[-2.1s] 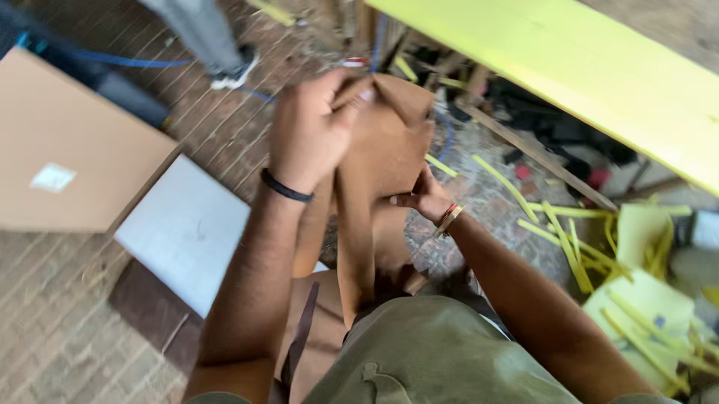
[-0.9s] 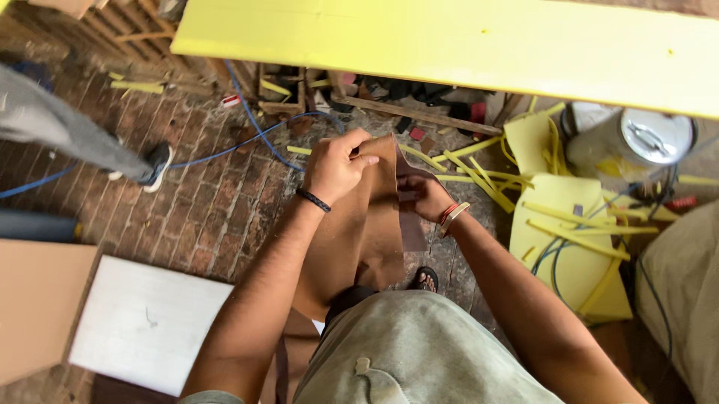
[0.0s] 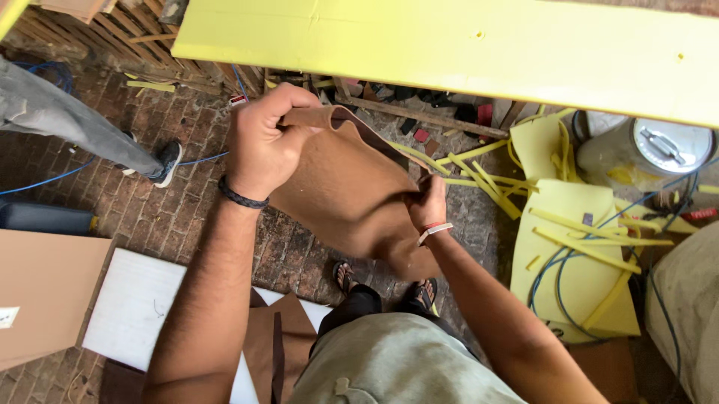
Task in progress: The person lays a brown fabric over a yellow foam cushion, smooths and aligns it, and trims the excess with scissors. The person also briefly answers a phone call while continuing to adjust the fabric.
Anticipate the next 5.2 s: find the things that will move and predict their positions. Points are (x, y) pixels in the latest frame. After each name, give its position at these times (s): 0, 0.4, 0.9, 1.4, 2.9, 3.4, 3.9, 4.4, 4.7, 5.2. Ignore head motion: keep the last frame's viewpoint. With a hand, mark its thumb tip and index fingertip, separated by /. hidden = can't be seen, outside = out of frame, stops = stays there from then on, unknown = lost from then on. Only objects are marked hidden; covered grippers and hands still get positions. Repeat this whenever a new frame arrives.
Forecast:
brown faux-leather fabric sheet: (351, 191) (342, 190) (346, 172) (488, 103) (446, 73) (444, 74) (456, 80) (476, 84) (481, 78) (463, 31)
left hand: (320, 118)/(314, 111) (292, 105)/(296, 111) (254, 22)/(240, 22) (292, 37)/(285, 30) (402, 87)/(395, 63) (454, 104)/(450, 77) (392, 141)/(376, 123) (332, 135)/(302, 136) (338, 133)/(306, 121) (356, 76)/(311, 37)
right hand: (400, 190)/(423, 173) (405, 180)/(412, 164) (444, 188)/(449, 186) outside (622, 117)/(648, 105) (625, 129)/(642, 143) (656, 148)/(652, 154) (642, 143)/(634, 158) (645, 133)/(641, 136) (703, 9)/(698, 5)

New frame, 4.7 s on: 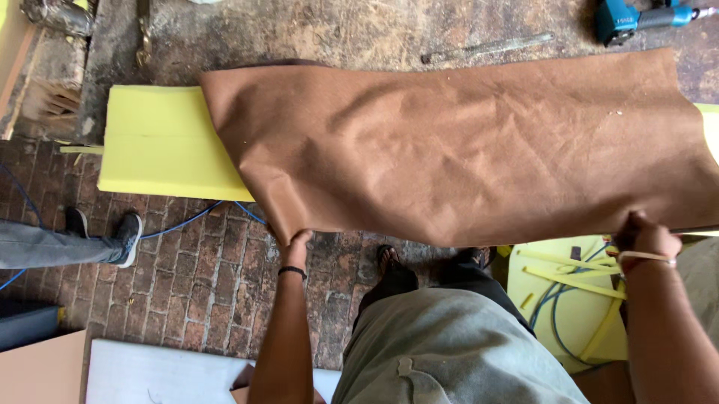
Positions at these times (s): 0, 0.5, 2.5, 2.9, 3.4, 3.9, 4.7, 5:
brown faux-leather fabric sheet: (461, 151) (437, 120) (459, 142) (458, 146) (445, 152) (422, 150) (418, 153) (535, 147)
left hand: (313, 225)/(275, 211) (323, 177)/(264, 146) (370, 183)/(363, 175) (420, 138)/(406, 148) (403, 179)/(382, 161) (412, 182)/(409, 152) (344, 144)/(333, 152) (426, 151)/(410, 150)
right hand: (638, 202)/(633, 202) (699, 84)/(694, 79) (492, 208)/(469, 192) (490, 222)/(471, 206) (579, 181)/(606, 165) (487, 163)/(492, 129) (490, 156)/(506, 144) (629, 156)/(641, 141)

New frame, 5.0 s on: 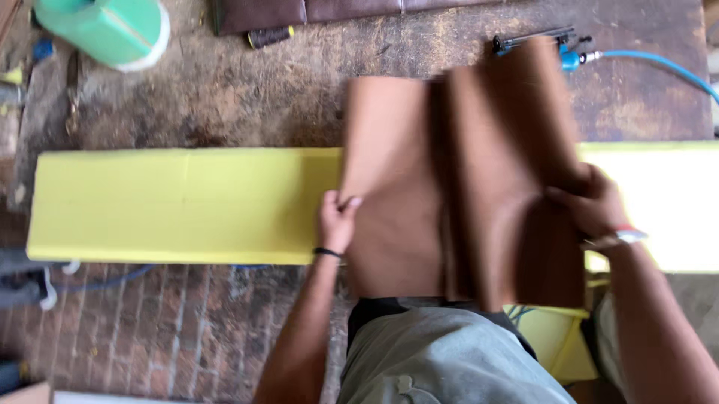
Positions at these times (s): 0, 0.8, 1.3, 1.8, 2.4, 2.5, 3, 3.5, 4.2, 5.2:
brown faux-leather fabric sheet: (461, 185) (497, 205) (475, 195) (471, 199) (461, 207) (462, 206) (446, 207) (448, 206) (464, 210) (464, 210)
left hand: (359, 194)/(345, 193) (380, 216)/(368, 220) (403, 228)/(397, 225) (377, 300)/(370, 298) (401, 270)/(394, 272) (407, 268)/(394, 267) (399, 267)/(394, 269) (391, 266)/(385, 265) (367, 244)/(364, 242) (397, 236)/(389, 197)
right hand: (547, 191)/(558, 175) (540, 217)/(563, 190) (374, 179)/(377, 145) (378, 159)/(384, 133) (402, 144)/(391, 133) (404, 142)/(399, 132) (400, 131)/(397, 126) (389, 136)/(383, 127) (518, 360)/(515, 351) (543, 244)/(531, 194)

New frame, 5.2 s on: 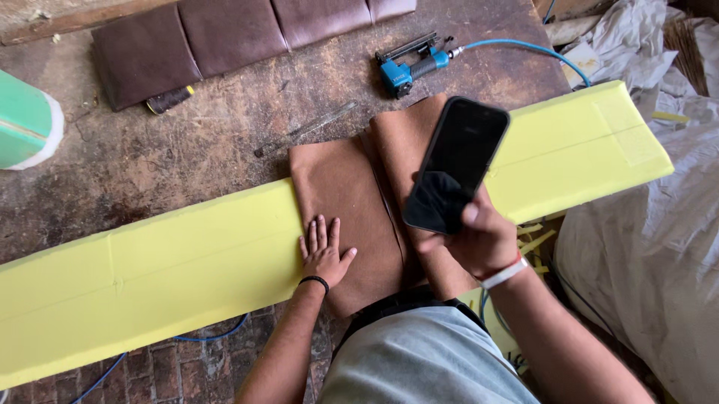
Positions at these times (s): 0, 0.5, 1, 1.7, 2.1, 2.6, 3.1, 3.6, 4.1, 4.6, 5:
brown faux-leather fabric sheet: (382, 208) (382, 208) (382, 208) (382, 208) (382, 208) (382, 208) (382, 208) (371, 206) (363, 201) (364, 210) (348, 204)
black smartphone: (456, 165) (413, 175) (421, 182) (462, 216) (515, 335) hidden hidden hidden hidden hidden hidden
left hand: (354, 251)/(335, 217) (355, 252)/(336, 219) (354, 252)/(335, 218) (356, 251)/(337, 217) (362, 253)/(341, 217) (366, 252)/(346, 218) (360, 259)/(344, 232) (348, 271)/(331, 273) (353, 267)/(347, 271) (363, 277)/(360, 272) (354, 277)/(352, 274)
right hand: (457, 210)/(437, 172) (431, 181)/(408, 167) (445, 193)/(418, 171) (499, 201)/(443, 207) (520, 335)/(518, 332) (501, 314)/(525, 328) (446, 264)/(443, 255) (328, 178)/(295, 172) (335, 146)/(331, 144) (321, 156)/(316, 151) (344, 142)/(339, 121)

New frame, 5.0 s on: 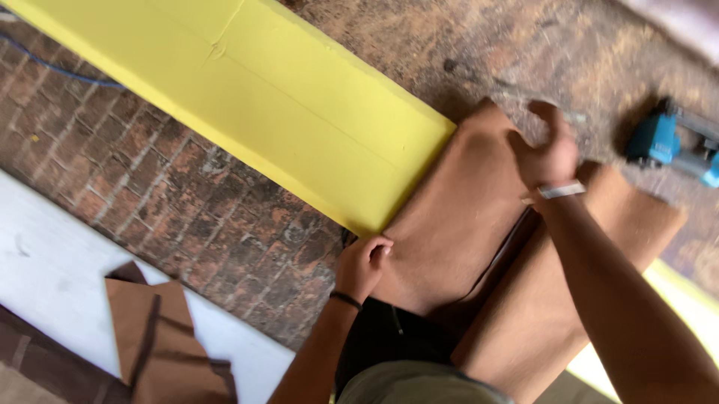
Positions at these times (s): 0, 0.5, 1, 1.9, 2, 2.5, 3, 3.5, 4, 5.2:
brown faux-leather fabric sheet: (506, 247) (508, 256) (513, 263) (534, 258) (533, 258) (526, 262) (516, 262) (509, 260) (512, 255) (527, 251)
left hand: (385, 247)/(387, 243) (364, 234)/(365, 227) (367, 236)/(368, 228) (378, 246)/(378, 238) (379, 248)/(380, 239) (397, 273)/(407, 269) (382, 255)/(389, 250) (385, 253)/(388, 251) (463, 209)/(444, 174) (460, 214)/(433, 172)
right hand: (511, 137)/(532, 114) (551, 317)/(549, 313) (552, 314)/(566, 317) (410, 213)/(409, 176) (419, 187)/(421, 147) (461, 155)/(454, 152) (476, 136)/(465, 128) (481, 117)/(479, 104) (451, 177)/(438, 161) (462, 160)/(452, 147)

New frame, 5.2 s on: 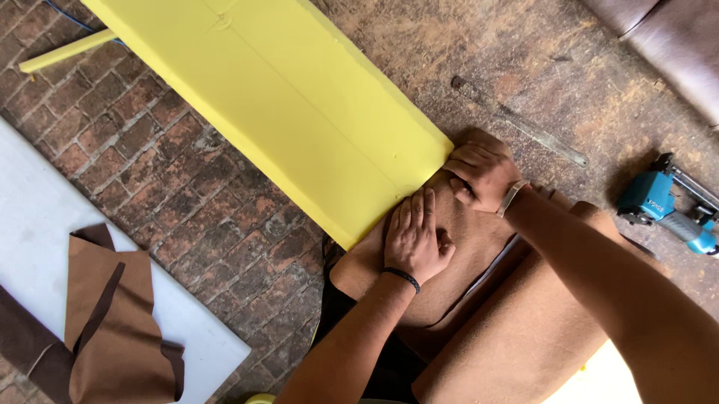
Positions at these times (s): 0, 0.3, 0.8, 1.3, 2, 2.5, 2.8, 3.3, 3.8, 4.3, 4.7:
brown faux-leather fabric sheet: (500, 286) (498, 287) (502, 281) (504, 279) (506, 266) (498, 273) (499, 284) (481, 287) (474, 279) (462, 262) (467, 270)
left hand: (443, 236)/(423, 188) (445, 229)/(428, 187) (410, 266)/(394, 225) (377, 250)/(368, 235) (362, 245)/(367, 237) (358, 253)/(366, 242) (357, 257)/(367, 246) (353, 232)/(361, 229) (405, 268)/(413, 256) (437, 290)/(449, 277) (443, 291)/(439, 276)
right hand: (455, 182)/(447, 168) (457, 165)/(452, 154) (406, 235)/(394, 213) (394, 235)/(385, 222) (386, 258)/(373, 232) (437, 188)/(429, 181) (471, 148)/(467, 144) (398, 229)/(399, 203) (446, 317)/(481, 301) (446, 294)/(454, 287) (550, 351)/(549, 345)

